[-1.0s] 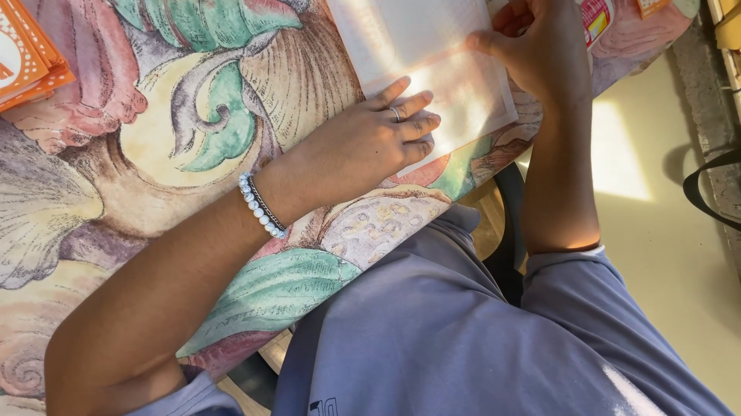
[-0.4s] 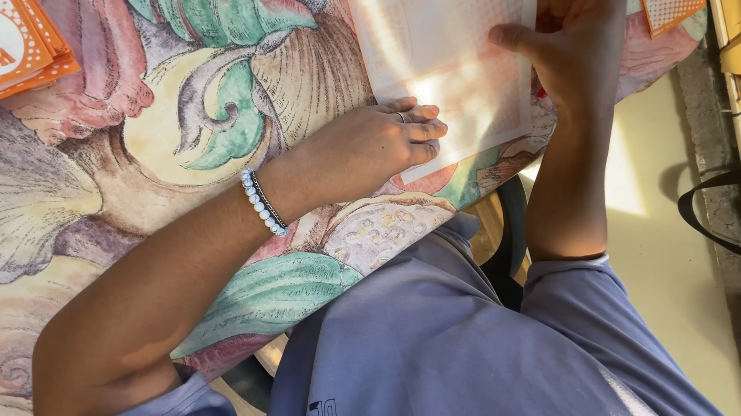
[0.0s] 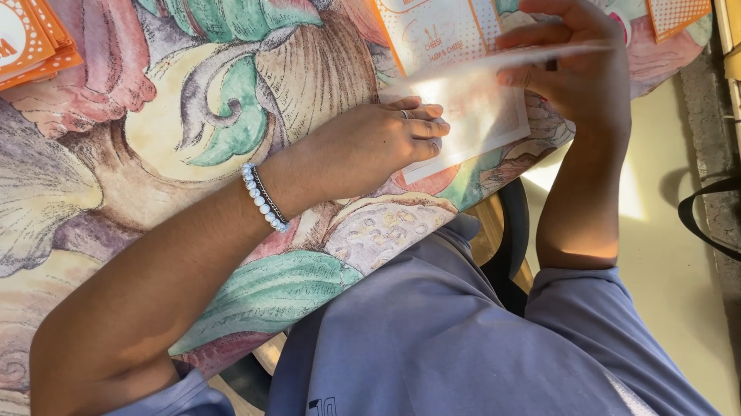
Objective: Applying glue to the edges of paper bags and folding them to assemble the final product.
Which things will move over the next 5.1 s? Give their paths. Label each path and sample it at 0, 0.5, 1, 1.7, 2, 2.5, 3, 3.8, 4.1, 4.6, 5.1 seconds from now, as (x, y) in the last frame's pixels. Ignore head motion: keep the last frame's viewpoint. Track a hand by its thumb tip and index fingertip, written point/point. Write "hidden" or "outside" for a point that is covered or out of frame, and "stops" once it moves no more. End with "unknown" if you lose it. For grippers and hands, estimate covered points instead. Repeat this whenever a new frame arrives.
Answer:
orange and white Waffle Haus paper bag: (469, 87) (469, 139) (486, 72) (493, 114) (475, 127) (460, 134) (456, 135) (453, 141) (447, 142) (438, 128) (449, 141)
left hand: (401, 151)/(431, 153) (431, 74)/(414, 116) (419, 78)/(442, 91) (468, 108)/(479, 90) (459, 105)/(473, 89) (442, 86)/(447, 64) (435, 78)/(438, 67) (427, 75)/(431, 68) (421, 71)/(406, 79) (388, 36)/(368, 56) (438, 99)/(400, 117)
right hand: (509, 64)/(518, 24) (517, 78)/(509, 87) (646, 32)/outside (511, 105)/(708, 8) (527, 86)/(716, 15) (525, 66)/(714, 10) (524, 75)/(696, 9) (525, 77)/(614, 20) (509, 76)/(578, 20) (467, 106)/outside (478, 154)/(523, 23)

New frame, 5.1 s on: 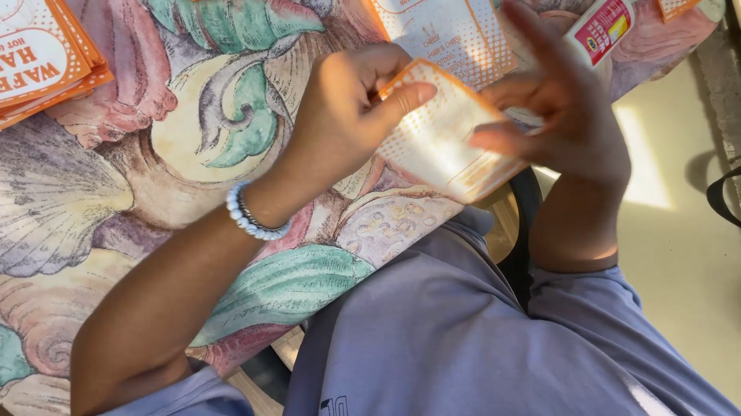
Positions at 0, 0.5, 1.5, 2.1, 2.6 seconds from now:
orange and white Waffle Haus paper bag: (446, 129) (460, 99) (468, 106) (438, 166) (447, 156)
left hand: (430, 88)/(396, 108) (391, 39)/(391, 43) (396, 59)/(392, 57) (418, 194)/(428, 137) (402, 216)/(404, 155)
right hand: (478, 142)/(512, 10) (532, 73)/(622, 4) (543, 67)/(570, 41) (475, 128)/(455, 122) (537, 127)/(512, 92)

